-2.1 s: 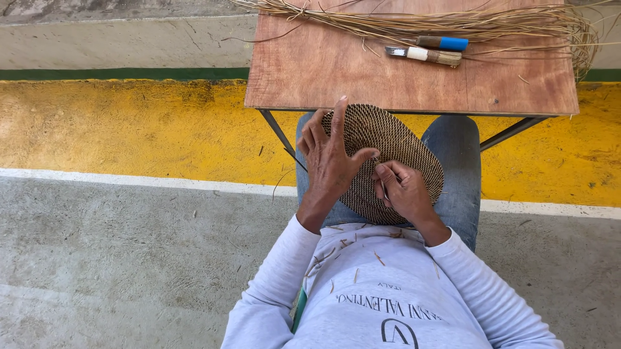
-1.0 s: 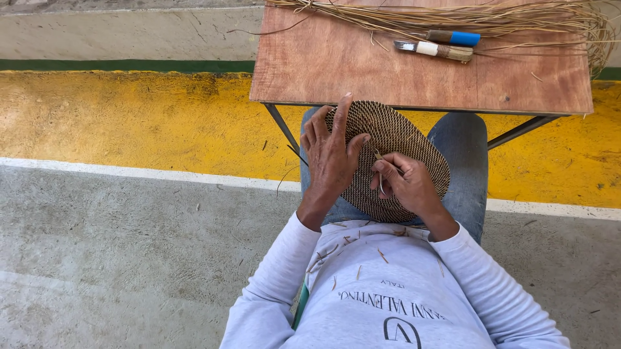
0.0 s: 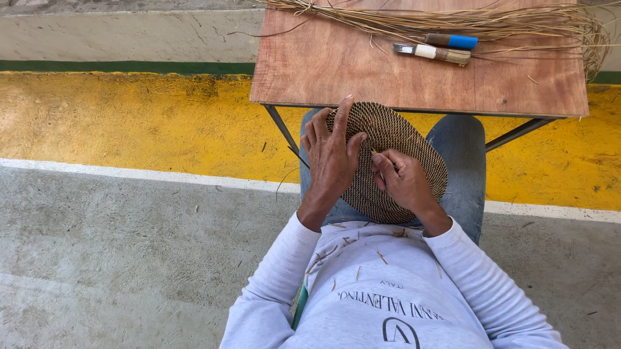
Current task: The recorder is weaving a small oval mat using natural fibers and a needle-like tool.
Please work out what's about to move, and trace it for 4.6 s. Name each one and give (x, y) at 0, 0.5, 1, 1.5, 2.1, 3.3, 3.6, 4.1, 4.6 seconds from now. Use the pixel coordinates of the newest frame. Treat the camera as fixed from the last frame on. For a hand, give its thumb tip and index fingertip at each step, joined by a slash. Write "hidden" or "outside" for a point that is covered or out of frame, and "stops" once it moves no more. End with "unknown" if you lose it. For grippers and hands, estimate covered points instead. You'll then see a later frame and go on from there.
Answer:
oval woven mat: (386, 163) (386, 162) (386, 163) (386, 163) (387, 163) (367, 169) (364, 170) (366, 172) (369, 177)
small metal nippers: (380, 166) (380, 166) (379, 166) (381, 169) (383, 168) (443, 163) (444, 158) (445, 160) (448, 165)
left hand: (363, 135)/(348, 99) (364, 135)/(351, 100) (358, 133)/(350, 99) (350, 131)/(348, 99) (353, 131)/(349, 100) (311, 140)/(302, 122) (367, 196)/(358, 164) (357, 208)/(356, 173) (376, 224)/(372, 185)
right hand: (374, 157)/(373, 172) (373, 159)/(369, 167) (372, 157)/(371, 171) (375, 165)/(371, 170) (375, 156)/(372, 170) (426, 170)/(433, 167) (427, 166)/(429, 164) (428, 169)/(430, 166) (430, 172)/(433, 169)

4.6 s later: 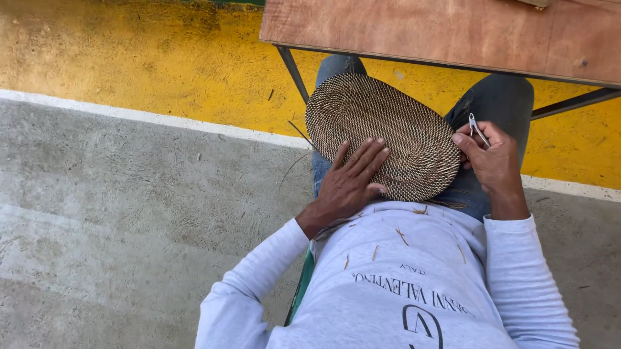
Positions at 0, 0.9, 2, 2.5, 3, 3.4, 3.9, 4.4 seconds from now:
oval woven mat: (383, 138) (384, 135) (385, 126) (385, 123) (400, 119) (400, 121) (397, 126) (399, 129)
small metal nippers: (476, 129) (481, 130) (496, 134) (499, 136) (393, 168) (395, 168) (395, 164) (431, 139)
left hand: (387, 192)/(387, 148) (370, 178)/(361, 137) (324, 142)/(321, 141) (362, 152)/(338, 131) (375, 151)/(370, 138) (376, 151)/(371, 142) (376, 150)/(368, 138) (375, 152)/(366, 137)
right hand: (455, 135)/(458, 132) (458, 135)/(464, 131) (470, 137)/(479, 135) (501, 129)/(488, 136) (392, 164)/(383, 178) (393, 162)/(384, 177) (396, 154)/(389, 174) (443, 126)/(426, 133)

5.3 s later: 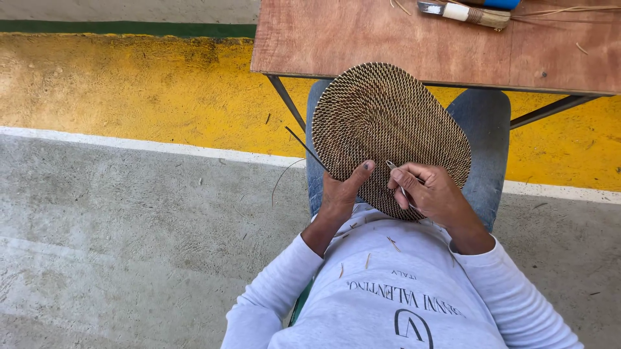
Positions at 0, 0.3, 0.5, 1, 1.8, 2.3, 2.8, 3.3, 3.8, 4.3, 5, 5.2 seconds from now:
oval woven mat: (390, 141) (390, 140) (390, 141) (390, 141) (384, 140) (377, 132) (381, 135) (378, 136) (378, 138) (379, 137) (374, 139) (371, 139)
small metal nippers: (399, 177) (402, 178) (400, 179) (400, 177) (410, 160) (430, 189) (423, 197) (410, 202) (415, 200) (411, 203) (448, 173) (433, 178)
left hand: (370, 166)/(364, 152) (369, 165)/(359, 148) (369, 167)/(362, 151) (370, 167)/(364, 154) (360, 156)/(353, 141) (350, 150)/(341, 131) (354, 153)/(341, 131) (351, 154)/(341, 133) (351, 155)/(341, 136) (351, 155)/(341, 136) (349, 157)/(343, 141) (346, 155)/(339, 139)
right hand: (395, 173)/(390, 190) (404, 172)/(396, 189) (398, 175)/(390, 187) (399, 170)/(392, 188) (417, 151)/(398, 162) (433, 186)/(421, 196) (419, 195)/(414, 208) (406, 198)/(405, 214) (411, 193)/(410, 214) (407, 199)/(404, 213) (455, 165)/(441, 180) (435, 173)/(424, 187)

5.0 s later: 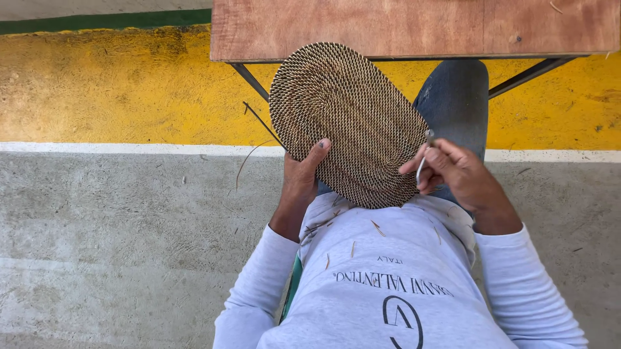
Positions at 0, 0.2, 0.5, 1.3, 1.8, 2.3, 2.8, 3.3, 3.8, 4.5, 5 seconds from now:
oval woven mat: (349, 125) (347, 125) (347, 124) (350, 123) (351, 123) (350, 124) (348, 123) (348, 124) (352, 113) (359, 112) (360, 111)
small metal nippers: (426, 153) (411, 160) (411, 171) (404, 187) (402, 186) (444, 152) (407, 179) (419, 161) (415, 186) (410, 191) (409, 189)
left hand: (325, 146)/(319, 130) (323, 145)/(314, 128) (323, 145)/(316, 129) (328, 145)/(319, 126) (328, 144)/(316, 122) (325, 144)/(317, 126) (323, 144)/(316, 127) (323, 145)/(316, 128) (323, 132)/(318, 111) (333, 126)/(325, 99) (335, 125)/(326, 98)
right hand: (432, 145)/(420, 161) (413, 154)/(403, 169) (406, 169)/(402, 181) (397, 186)/(401, 203) (396, 180)/(404, 201) (446, 148)/(433, 162) (400, 178)/(389, 187) (422, 157)/(411, 173) (409, 188)/(408, 199) (403, 191)/(401, 202) (402, 194)/(405, 204)

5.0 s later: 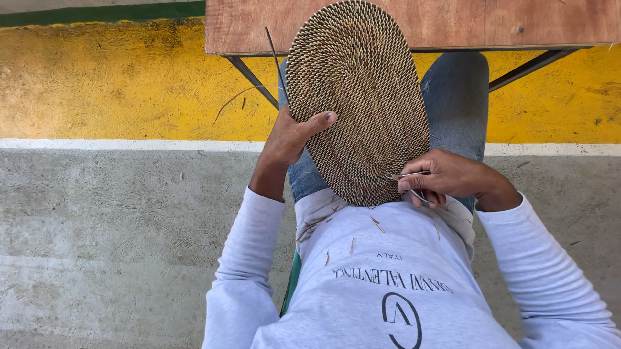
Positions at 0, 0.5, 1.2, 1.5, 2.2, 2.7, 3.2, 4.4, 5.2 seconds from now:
oval woven mat: (357, 103) (354, 104) (352, 106) (352, 107) (350, 104) (351, 103) (349, 106) (374, 110) (294, 57)
small metal nippers: (408, 182) (406, 180) (409, 176) (429, 154) (420, 117) (428, 123) (421, 100) (392, 8) (471, 112)
left hand: (332, 117)/(323, 90) (328, 118)/(322, 91) (324, 120)/(318, 96) (323, 122)/(314, 95) (323, 122)/(319, 99) (324, 123)/(321, 104) (324, 124)/(312, 95) (352, 133)/(353, 128) (239, 79)/(247, 81)
right hand: (400, 187)/(404, 197) (401, 179)/(408, 195) (405, 174)/(406, 190) (433, 145)/(422, 160) (428, 112)/(411, 120) (431, 122)/(416, 132) (428, 99)/(410, 107) (391, 18)/(374, 32) (456, 116)/(449, 116)

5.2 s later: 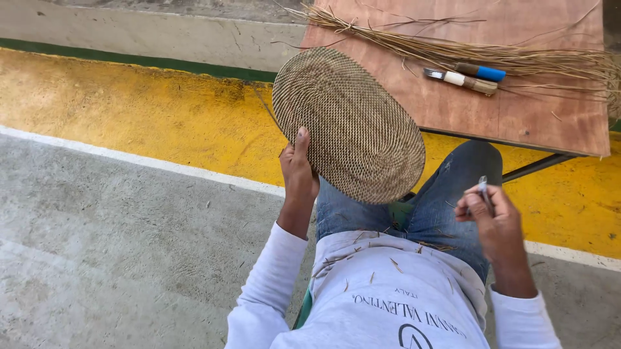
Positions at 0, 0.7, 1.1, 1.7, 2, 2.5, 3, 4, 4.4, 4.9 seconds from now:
oval woven mat: (348, 125) (372, 143) (388, 201) (396, 205) (397, 205) (396, 207) (406, 195) (392, 195) (386, 183) (373, 176)
small metal nippers: (484, 194) (430, 201) (479, 198) (453, 209) (442, 203) (445, 206) (543, 199) (493, 186) (492, 186) (435, 223)
left hand: (303, 132)/(308, 135) (353, 164)/(344, 151) (392, 204)/(385, 195) (425, 179)/(422, 174) (429, 183)/(424, 178) (429, 184)/(423, 180) (408, 162)/(412, 156) (430, 170)/(424, 167) (404, 163)/(401, 154) (378, 195)/(380, 183)
right hand: (471, 194)/(465, 194) (419, 200)/(423, 184) (465, 195)/(469, 184) (452, 204)/(445, 207) (440, 197)/(430, 204) (443, 196)/(434, 209) (508, 196)/(503, 201) (472, 190)/(477, 181) (480, 187)/(480, 185) (438, 217)/(426, 227)

